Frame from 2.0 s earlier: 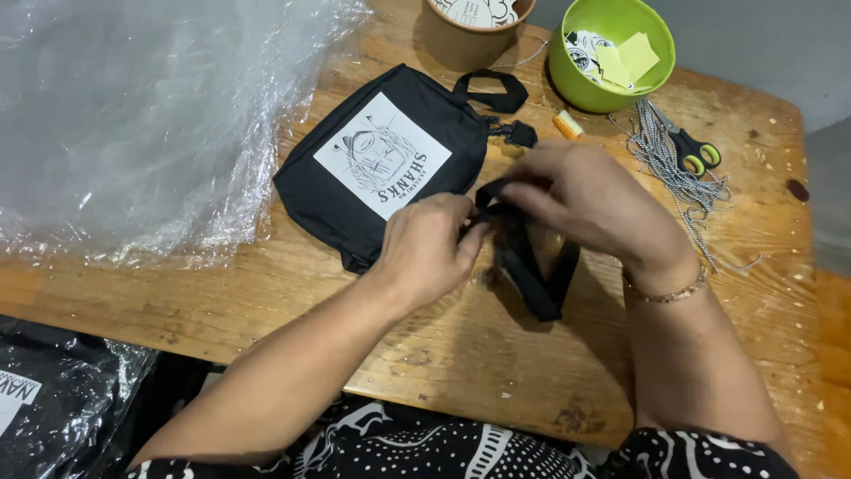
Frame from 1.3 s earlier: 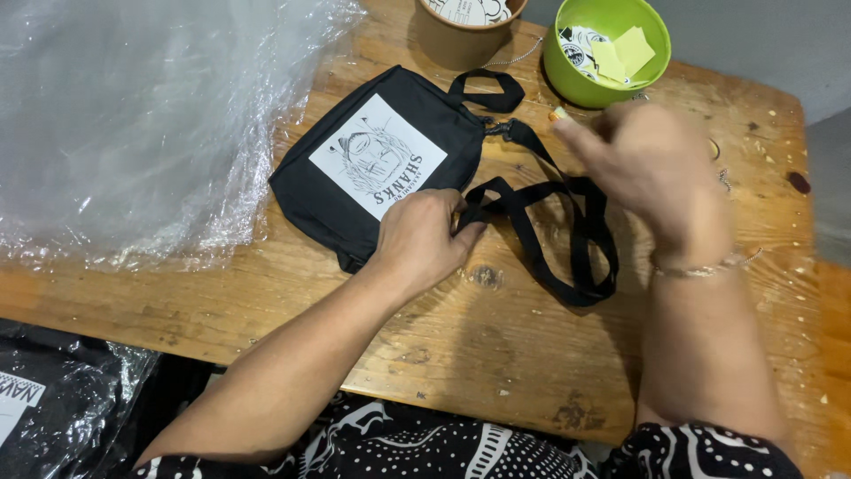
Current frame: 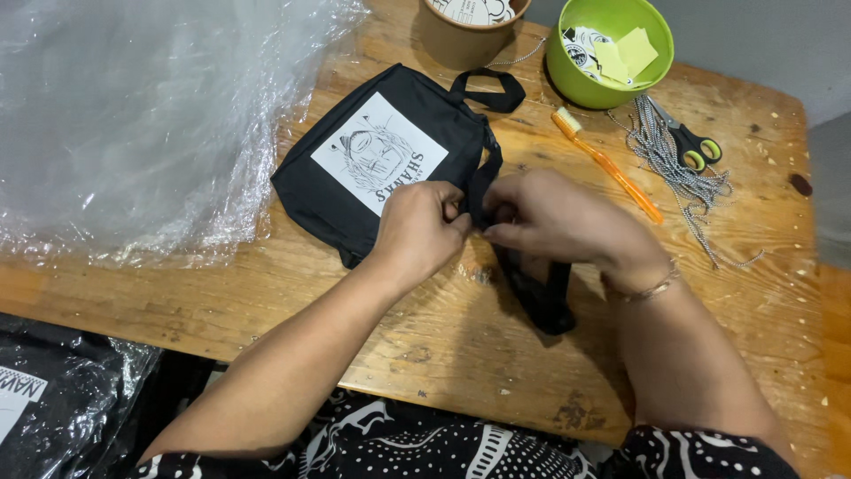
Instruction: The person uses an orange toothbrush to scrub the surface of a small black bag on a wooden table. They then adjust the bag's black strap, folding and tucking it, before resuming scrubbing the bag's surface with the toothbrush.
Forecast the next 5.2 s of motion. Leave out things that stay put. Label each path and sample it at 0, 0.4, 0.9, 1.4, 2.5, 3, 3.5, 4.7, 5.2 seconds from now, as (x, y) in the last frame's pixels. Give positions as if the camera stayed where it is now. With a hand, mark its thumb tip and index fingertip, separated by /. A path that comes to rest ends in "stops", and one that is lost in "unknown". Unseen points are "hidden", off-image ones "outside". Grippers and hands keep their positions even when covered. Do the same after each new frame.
small black bag with white label and strap: (380, 162) (381, 158) (391, 162) (396, 164) (398, 163) (405, 164) (407, 164) (387, 152) (377, 149)
left hand: (460, 220)/(445, 228) (456, 210)/(465, 200) (457, 219)/(469, 202) (458, 178)/(465, 195) (470, 217)/(457, 205) (477, 238)/(454, 215) (473, 233)/(469, 197) (469, 193)/(462, 185) (468, 178)/(462, 164)
right hand: (492, 236)/(490, 223) (488, 259)/(491, 246) (492, 260)/(481, 240) (459, 286)/(464, 267) (557, 192)/(552, 187) (562, 172)/(544, 147) (530, 241)/(528, 237) (532, 219)/(524, 197) (531, 208)/(519, 201)

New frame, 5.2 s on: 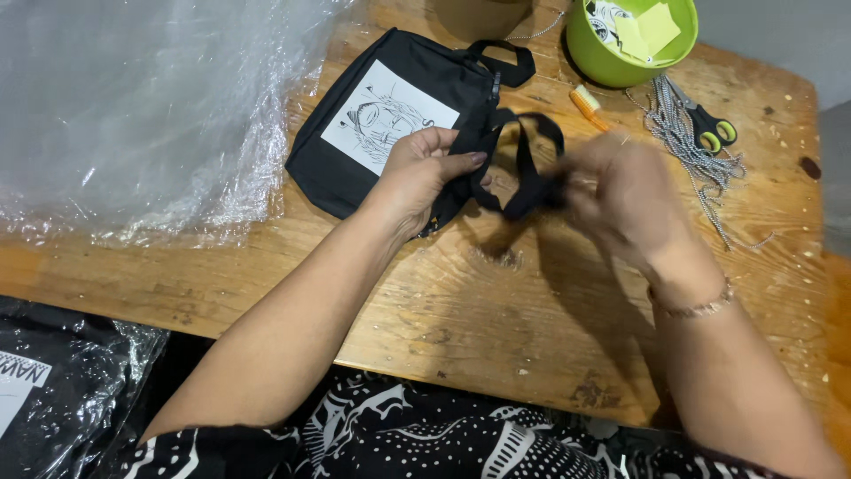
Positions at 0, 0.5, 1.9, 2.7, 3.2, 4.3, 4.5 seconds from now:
small black bag with white label and strap: (391, 128) (389, 127) (404, 124) (407, 119) (406, 120) (413, 115) (417, 118)
left hand: (485, 159)/(477, 144) (478, 156)/(469, 144) (492, 159)/(489, 154) (486, 155)/(489, 156) (489, 153)/(493, 151) (497, 163)/(496, 158) (497, 177)/(493, 167)
right hand: (549, 189)/(537, 182) (487, 286)/(479, 283) (461, 263)/(473, 245) (461, 259)/(477, 238) (463, 256)/(476, 234) (463, 254)/(477, 227) (472, 262)/(497, 219)

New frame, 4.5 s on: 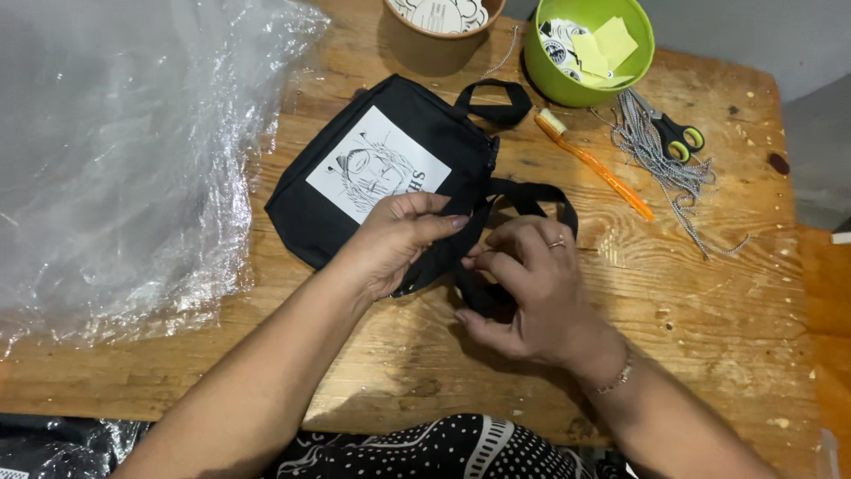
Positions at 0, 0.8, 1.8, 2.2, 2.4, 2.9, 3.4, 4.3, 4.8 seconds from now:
small black bag with white label and strap: (380, 172) (382, 178) (399, 185) (400, 187) (407, 187) (406, 190) (418, 197) (405, 208) (392, 206)
left hand: (469, 221)/(465, 206) (487, 249)/(488, 219) (451, 264)/(435, 224) (446, 237)/(431, 239) (449, 222)/(434, 230) (440, 218)/(430, 226) (464, 241)/(453, 244) (475, 239)/(453, 218) (457, 241)/(440, 226)
right hand: (453, 316)/(473, 268) (494, 266)/(486, 229) (495, 243)/(498, 219) (495, 244)/(500, 218) (489, 235)/(499, 208) (483, 228)/(488, 202) (479, 221)/(479, 226) (478, 248)/(477, 267) (489, 242)/(490, 236)

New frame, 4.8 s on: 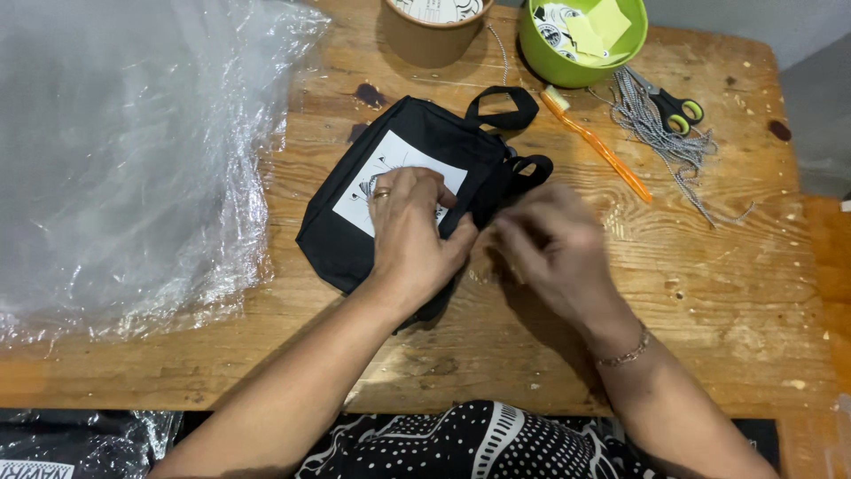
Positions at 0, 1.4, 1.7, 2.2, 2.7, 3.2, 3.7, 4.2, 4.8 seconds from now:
small black bag with white label and strap: (402, 193) (417, 186) (406, 193) (401, 186) (398, 186) (395, 183) (393, 184) (382, 184) (369, 176)
left hand: (466, 224)/(449, 210) (488, 233)/(482, 222) (495, 237)/(478, 181) (471, 201)/(467, 157) (471, 205)/(469, 157) (474, 207)/(464, 157) (474, 211)/(463, 159) (477, 220)/(462, 169) (432, 173)/(423, 127)
right hand: (498, 221)/(498, 215) (497, 198)/(528, 186) (492, 211)/(500, 178) (469, 242)/(465, 216) (472, 214)/(485, 198) (453, 248)/(451, 207) (464, 232)/(458, 203) (452, 244)/(454, 219) (434, 259)/(419, 205)

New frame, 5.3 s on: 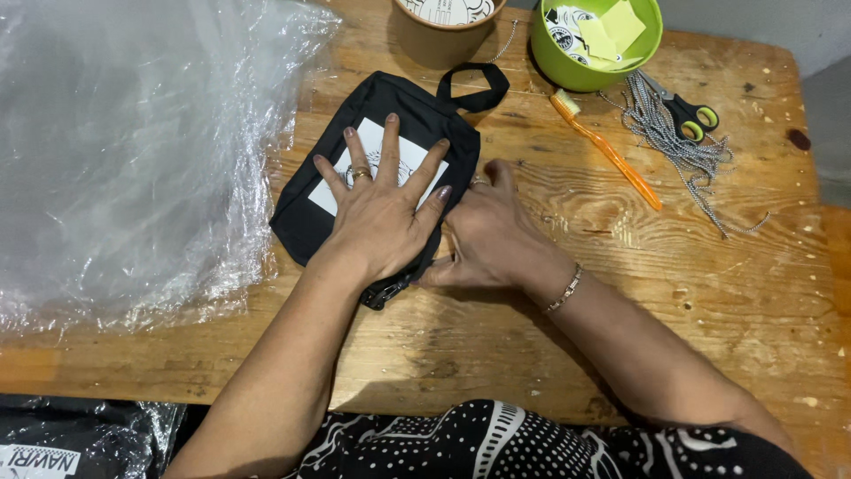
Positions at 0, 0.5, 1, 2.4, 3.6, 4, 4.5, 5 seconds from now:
small black bag with white label and strap: (378, 178) (374, 177) (372, 173) (376, 171) (394, 158) (397, 156) (389, 154) (391, 151)
left hand: (444, 189)/(444, 144) (447, 190)/(438, 142) (442, 183)/(429, 129) (424, 221)/(420, 161) (445, 204)/(434, 155) (452, 200)/(433, 153) (427, 184)/(424, 175) (429, 182)/(429, 173)
right hand: (421, 277)/(430, 224) (410, 308)/(402, 199) (409, 274)/(444, 231) (453, 202)/(446, 191) (470, 178)/(487, 166) (539, 166)/(532, 142) (485, 210)/(481, 145) (467, 193)/(451, 177)

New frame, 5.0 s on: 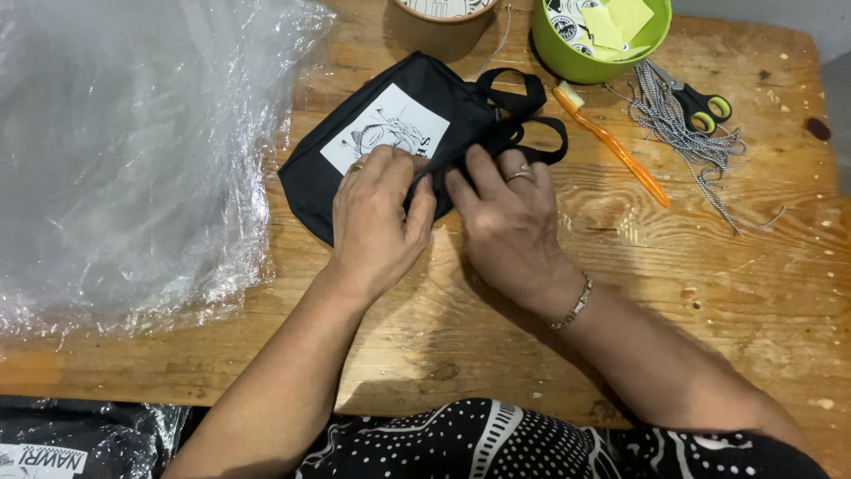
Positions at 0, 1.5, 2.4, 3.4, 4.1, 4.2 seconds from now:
small black bag with white label and strap: (387, 149) (429, 179) (432, 176) (433, 179) (424, 168) (424, 170)
left hand: (426, 181)/(427, 171) (446, 194)/(429, 146) (458, 219)/(431, 145) (462, 202)/(456, 152) (464, 215)/(466, 156) (468, 214)/(461, 152)
right hand: (465, 191)/(449, 175) (463, 247)/(464, 266) (421, 273)/(438, 189) (440, 301)/(452, 254) (430, 279)/(444, 180) (433, 277)/(457, 223)

